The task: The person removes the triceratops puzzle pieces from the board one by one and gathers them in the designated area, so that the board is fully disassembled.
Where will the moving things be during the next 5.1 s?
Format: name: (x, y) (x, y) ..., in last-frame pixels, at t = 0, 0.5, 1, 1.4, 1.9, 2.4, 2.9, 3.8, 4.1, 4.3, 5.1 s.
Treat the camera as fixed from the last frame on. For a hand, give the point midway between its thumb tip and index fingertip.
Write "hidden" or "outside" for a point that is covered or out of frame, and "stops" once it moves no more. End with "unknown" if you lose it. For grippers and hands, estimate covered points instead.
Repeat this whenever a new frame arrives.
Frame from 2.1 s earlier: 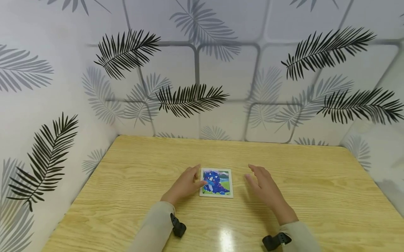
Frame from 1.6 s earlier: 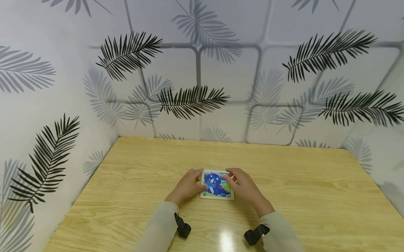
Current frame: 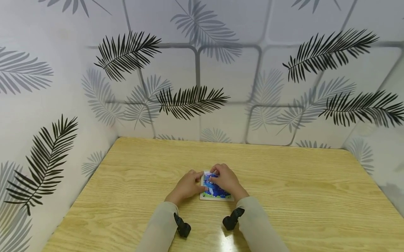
pink and blue corner puzzle piece: (209, 176) (210, 176) (210, 174) (223, 172) (243, 175) (247, 178) stops
right hand: (210, 172) (213, 171) (214, 168) (226, 165) (244, 168) (247, 170) (248, 169) (236, 166) (225, 167) (219, 169) (211, 174)

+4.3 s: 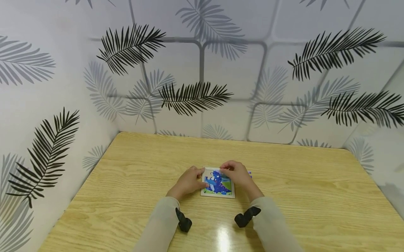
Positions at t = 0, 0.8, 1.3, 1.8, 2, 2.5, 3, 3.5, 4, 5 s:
blue dinosaur frill puzzle piece: (217, 174) (216, 173) (217, 172) (217, 172) (217, 172) (217, 173) (224, 171) (247, 169) (258, 174) (259, 175)
right hand: (220, 166) (212, 171) (212, 171) (215, 167) (215, 168) (217, 165) (225, 164) (246, 162) (256, 166) (256, 167)

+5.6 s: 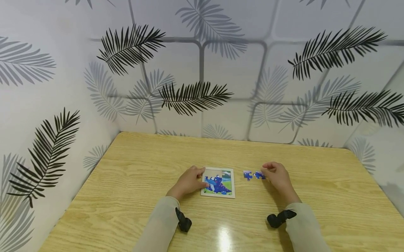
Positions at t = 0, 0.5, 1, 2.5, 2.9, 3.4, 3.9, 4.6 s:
right hand: (259, 165) (247, 162) (229, 167) (225, 171) (227, 170) (226, 170) (227, 169) (230, 165)

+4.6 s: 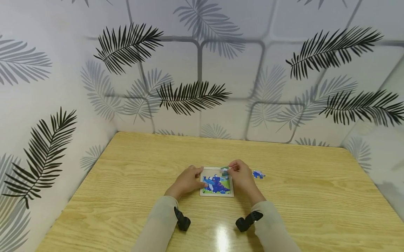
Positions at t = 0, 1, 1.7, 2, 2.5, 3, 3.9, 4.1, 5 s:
mountain and sky corner puzzle piece: (225, 171) (267, 171) (271, 176) stops
right hand: (228, 165) (266, 166) (270, 170) (269, 170) (270, 169) (251, 165) (210, 173) stops

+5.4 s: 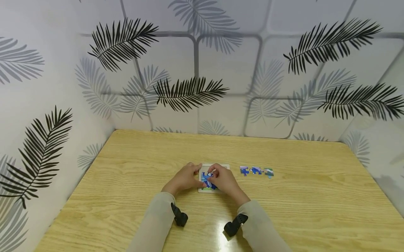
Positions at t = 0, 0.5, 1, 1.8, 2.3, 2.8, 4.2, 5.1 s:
light blue dinosaur snout puzzle piece: (206, 177) (207, 177) (215, 174) (245, 179) stops
right hand: (209, 171) (209, 171) (218, 166) (246, 171) (247, 172) (247, 172) (215, 171) (214, 171)

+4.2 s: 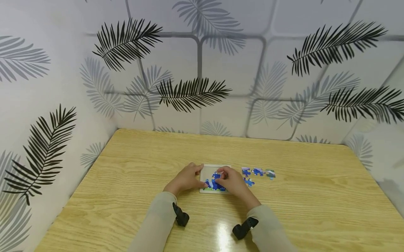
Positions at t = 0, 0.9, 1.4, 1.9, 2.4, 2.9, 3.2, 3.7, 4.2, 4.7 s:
dark blue dinosaur body puzzle piece: (217, 177) (217, 176) (217, 176) (219, 175) (237, 173) (258, 179) (260, 182) stops
right hand: (216, 172) (216, 172) (218, 170) (221, 169) (238, 166) (256, 171) (260, 174) (260, 173) (259, 172) (243, 170)

